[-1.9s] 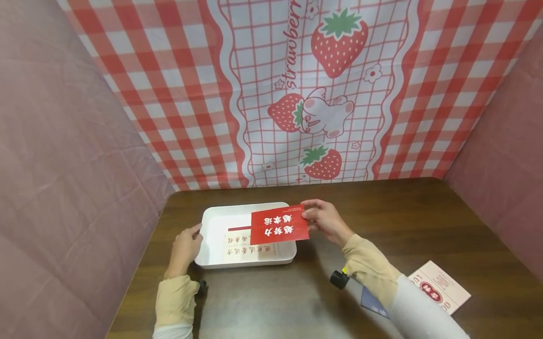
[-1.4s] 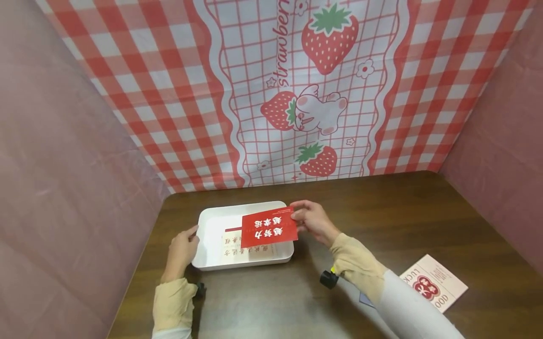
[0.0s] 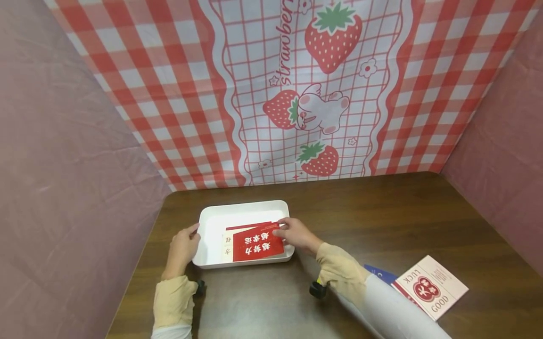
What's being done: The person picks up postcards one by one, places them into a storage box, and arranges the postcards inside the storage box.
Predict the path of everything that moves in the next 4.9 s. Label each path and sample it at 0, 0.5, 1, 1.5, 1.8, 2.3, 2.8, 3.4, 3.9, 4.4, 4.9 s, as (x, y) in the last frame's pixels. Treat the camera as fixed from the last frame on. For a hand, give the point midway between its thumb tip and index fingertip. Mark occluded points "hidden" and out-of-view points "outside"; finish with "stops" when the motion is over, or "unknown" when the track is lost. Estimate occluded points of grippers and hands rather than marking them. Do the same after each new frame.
right hand: (280, 227) (281, 230) (298, 222) (311, 221) (317, 219) (330, 215) (344, 216) (360, 221) (374, 223) (385, 229) (396, 238)

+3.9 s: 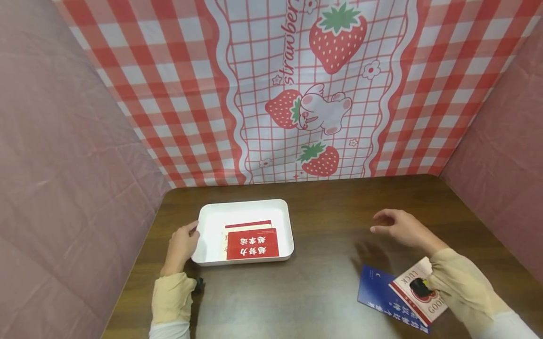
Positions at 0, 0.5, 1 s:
right hand: (374, 224) (385, 231) (395, 239)

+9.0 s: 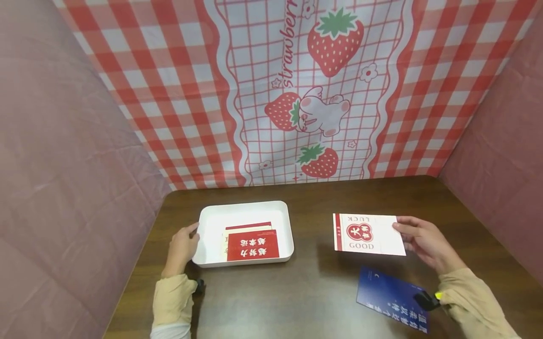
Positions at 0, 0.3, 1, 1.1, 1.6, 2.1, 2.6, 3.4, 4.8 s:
white GOOD LUCK postcard: (368, 234) (361, 234) (338, 228) (334, 226) (319, 224) (302, 224) (291, 225) (265, 233) (252, 245)
right hand: (395, 221) (388, 219) (365, 214) (362, 213) (347, 211) (330, 210) (319, 212) (289, 218) (292, 227)

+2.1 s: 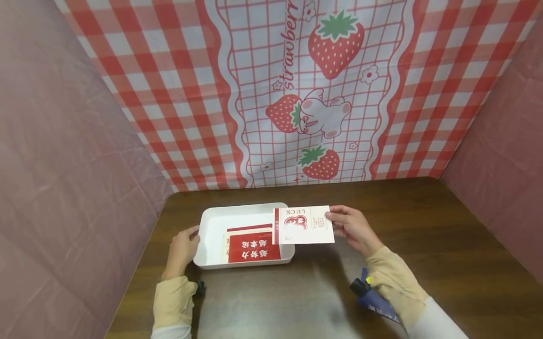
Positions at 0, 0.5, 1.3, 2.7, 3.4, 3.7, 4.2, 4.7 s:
white GOOD LUCK postcard: (303, 225) (292, 226) (266, 234) (253, 247) stops
right hand: (331, 212) (320, 213) (290, 220) (293, 229) (311, 233) (323, 236) (338, 241) (353, 252)

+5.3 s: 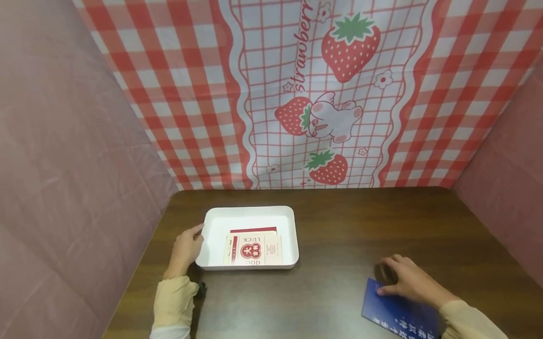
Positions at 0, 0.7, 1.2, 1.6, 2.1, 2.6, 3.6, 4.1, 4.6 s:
blue postcard with white characters: (398, 313) (386, 307) (399, 299) (395, 298) (391, 296) (391, 301) (385, 289) (381, 284) (377, 274)
right hand: (378, 278) (392, 299) (392, 292) unknown

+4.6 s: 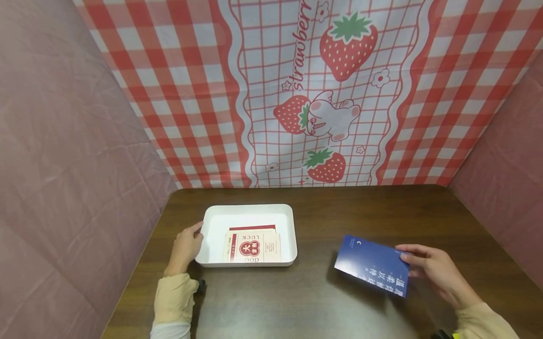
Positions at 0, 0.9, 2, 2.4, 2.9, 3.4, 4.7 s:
blue postcard with white characters: (372, 265) (353, 241) (322, 228) (307, 226) (290, 228) (283, 232) (257, 239)
right hand: (399, 250) (380, 226) (349, 213) (334, 211) (317, 213) (308, 216) (280, 222)

